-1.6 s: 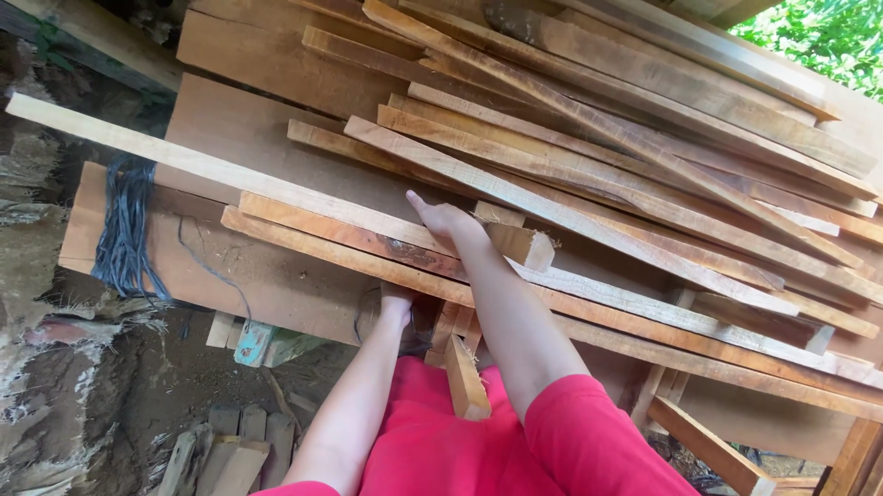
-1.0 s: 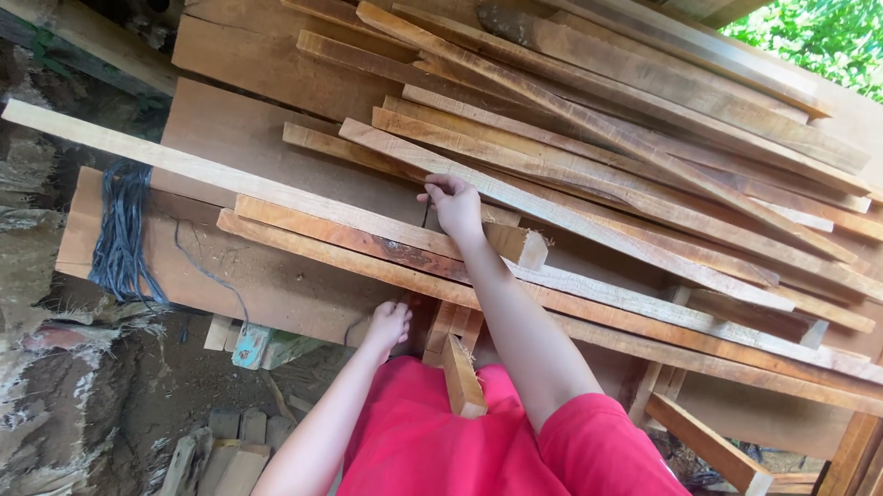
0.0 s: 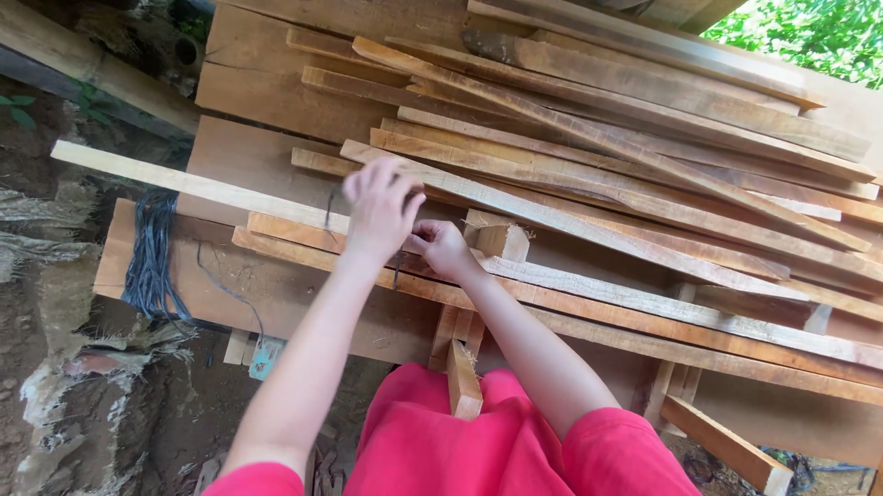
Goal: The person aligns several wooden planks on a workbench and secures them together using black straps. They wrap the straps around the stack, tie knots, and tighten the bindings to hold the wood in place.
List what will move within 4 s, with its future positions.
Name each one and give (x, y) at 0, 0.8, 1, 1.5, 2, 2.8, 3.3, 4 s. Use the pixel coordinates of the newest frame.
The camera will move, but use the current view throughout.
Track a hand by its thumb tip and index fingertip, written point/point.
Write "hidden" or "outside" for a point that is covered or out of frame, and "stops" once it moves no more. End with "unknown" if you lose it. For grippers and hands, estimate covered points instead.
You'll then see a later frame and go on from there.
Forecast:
black strap: (397, 265) (394, 229) (390, 239) (401, 221) (403, 236) (386, 220) (410, 209) (416, 234)
left hand: (421, 194)/(419, 184) (403, 250)/(406, 247) (396, 248)/(405, 245) (412, 228)/(418, 226) (407, 245)/(415, 243) (394, 222)/(407, 221) (417, 211)/(416, 214) (412, 220)/(410, 221)
right hand: (407, 239)/(406, 237) (406, 235)/(397, 231) (418, 204)/(414, 195) (436, 194)/(426, 178) (419, 194)/(409, 192) (408, 238)/(394, 230) (410, 231)/(406, 229) (423, 215)/(417, 223)

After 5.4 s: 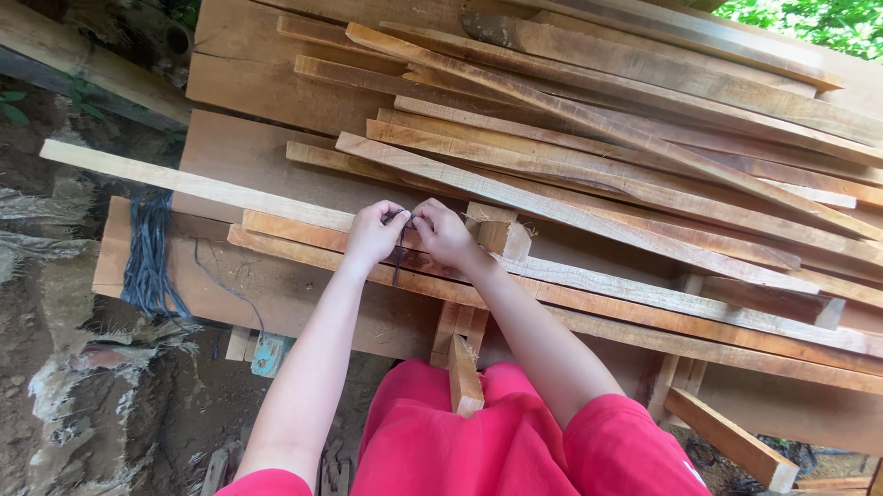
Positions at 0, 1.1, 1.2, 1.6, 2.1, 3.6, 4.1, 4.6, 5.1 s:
black strap: (400, 242) (410, 239) (409, 248) (403, 251) (409, 230) (412, 224) (409, 235) (410, 226) (400, 249)
left hand: (406, 219)/(407, 218) (405, 251)/(401, 274) (402, 265)/(398, 289) (402, 211)/(408, 232) (403, 224)/(398, 238) (399, 236)/(400, 245) (404, 239)/(403, 248) (403, 242)/(400, 254) (402, 216)/(402, 234)
right hand: (414, 222)/(413, 225) (416, 200)/(425, 211) (425, 202)/(430, 212) (423, 203)/(426, 211) (423, 196)/(428, 209) (412, 218)/(410, 218) (403, 200)/(399, 211) (411, 201)/(406, 209) (411, 205)/(407, 214)

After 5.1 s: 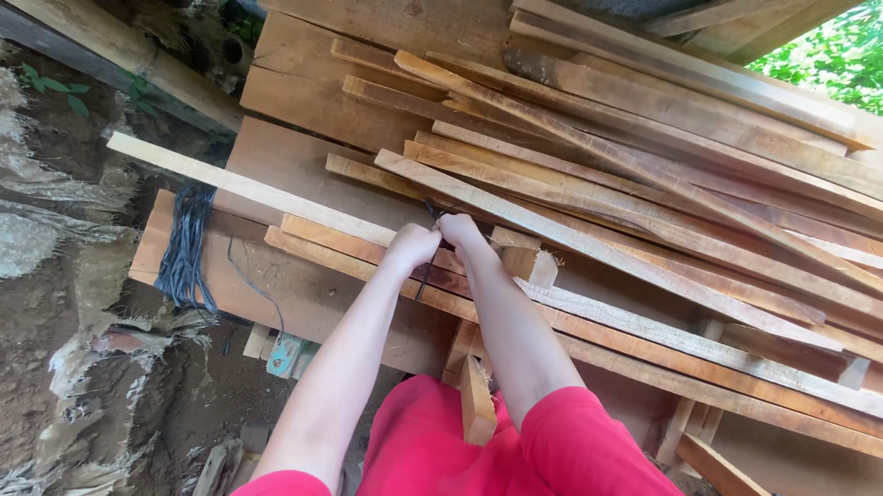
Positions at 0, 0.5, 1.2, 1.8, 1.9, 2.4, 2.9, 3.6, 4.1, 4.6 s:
black strap: (429, 265) (442, 246) (441, 255) (438, 262) (439, 259) stops
left hand: (436, 232)/(433, 250) (444, 249)/(431, 259) (444, 256)/(439, 261) (418, 213)/(422, 228) (420, 197)/(422, 218) (444, 175)/(442, 183) (425, 225)/(430, 225) (436, 231)/(436, 234) (434, 232)/(432, 233) (444, 229)/(439, 232)

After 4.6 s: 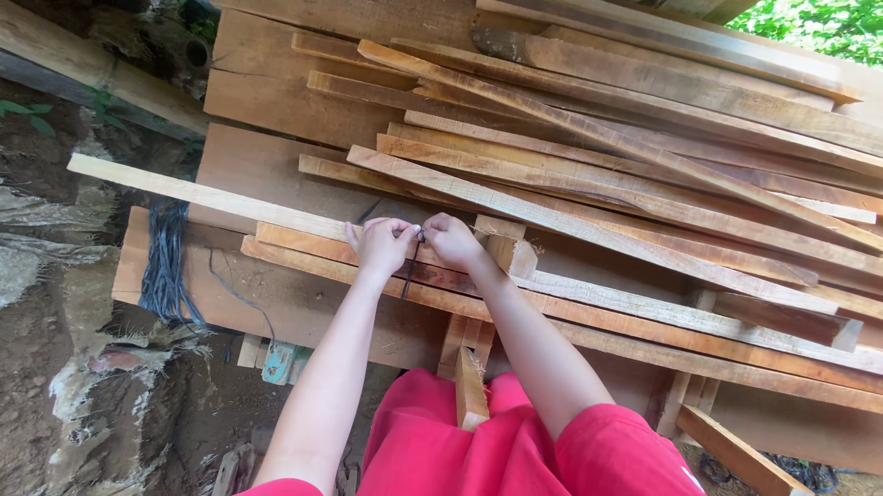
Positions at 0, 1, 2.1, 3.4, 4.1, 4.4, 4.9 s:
left hand: (418, 227)/(413, 230) (417, 211)/(407, 229) (404, 202)/(406, 211) (421, 186)/(409, 196) (428, 250)/(419, 228) (430, 250)/(409, 220) (407, 275)/(385, 247)
right hand: (425, 232)/(422, 237) (422, 230)/(421, 227) (431, 235)/(426, 236) (434, 252)/(429, 243) (424, 302)/(438, 253) (427, 301)/(441, 253) (420, 278)/(426, 252)

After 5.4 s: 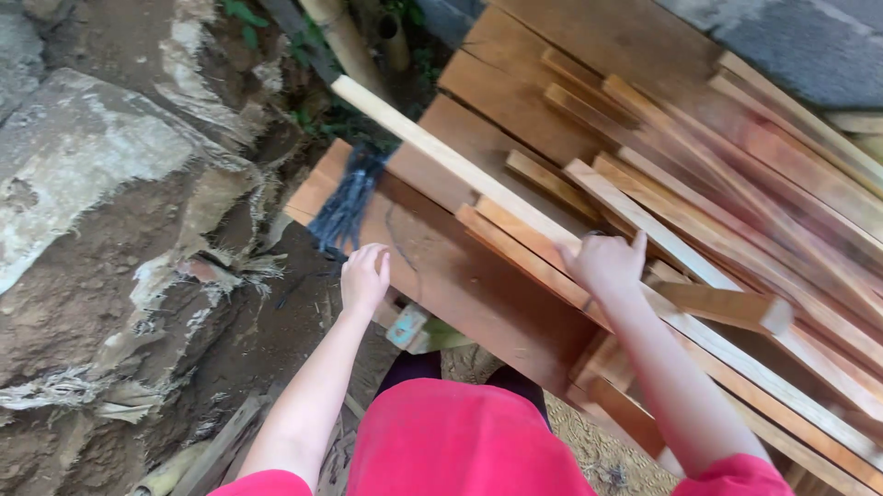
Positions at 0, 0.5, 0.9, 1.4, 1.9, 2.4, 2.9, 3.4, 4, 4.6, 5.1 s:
black strap: hidden hidden (394, 211) (395, 206) (381, 214) (380, 233) (466, 237) (676, 345) outside outside outside
left hand: (388, 257)/(387, 249) (359, 245)/(356, 241) (370, 241)/(370, 242) (366, 225)/(365, 226) (363, 228)/(374, 235) (384, 216)/(387, 212) (483, 235)/(507, 236) (673, 339)/(665, 330) (750, 450)/(734, 428) (741, 423)/(724, 397) (791, 451)/(737, 421)
right hand: (563, 250)/(591, 259) (371, 256)/(379, 252) (381, 227)/(386, 232) (385, 217)/(399, 214) (382, 211)/(381, 207) (382, 278)/(384, 280) (484, 281)/(482, 258) (686, 370)/(678, 356) outside (682, 480)/(669, 468) (663, 469)/(655, 453)

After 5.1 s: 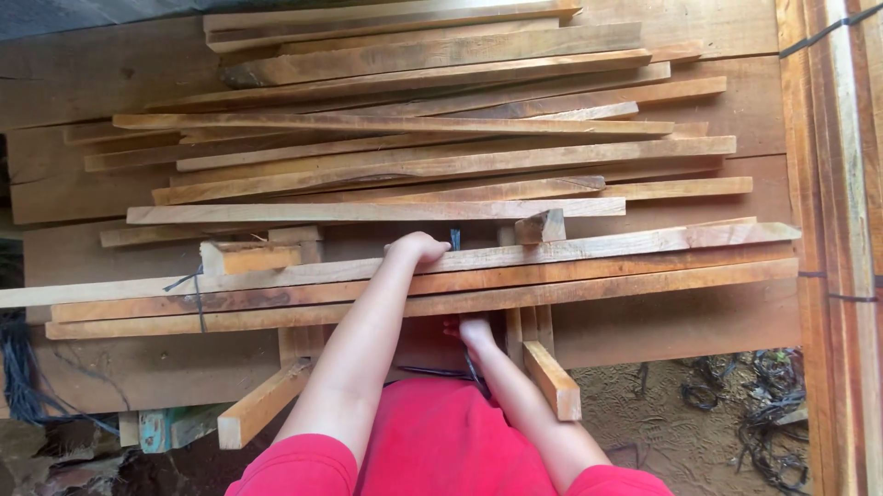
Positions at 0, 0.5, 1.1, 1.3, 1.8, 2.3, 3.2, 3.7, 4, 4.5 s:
black strap: (469, 364) (459, 232) (456, 225) (456, 239) (451, 240) (459, 210) (466, 243) (472, 264) (459, 213) (457, 224)
left hand: (448, 246)/(424, 251) (456, 243)/(455, 241) (456, 229)/(447, 238) (457, 244)/(451, 248) (453, 244)/(448, 250) (462, 213)/(466, 221) (467, 221)/(473, 227) (451, 212)/(460, 219) (462, 215)/(463, 224) (453, 224)/(457, 233)
right hand: (455, 320)/(455, 310) (452, 318)/(444, 325) (464, 303)/(454, 320) (464, 298)/(452, 313) (461, 297)/(450, 311) (462, 305)/(450, 327) (469, 324)/(470, 340) (481, 253)/(471, 236) (452, 238)/(456, 228) (453, 235)/(450, 240)

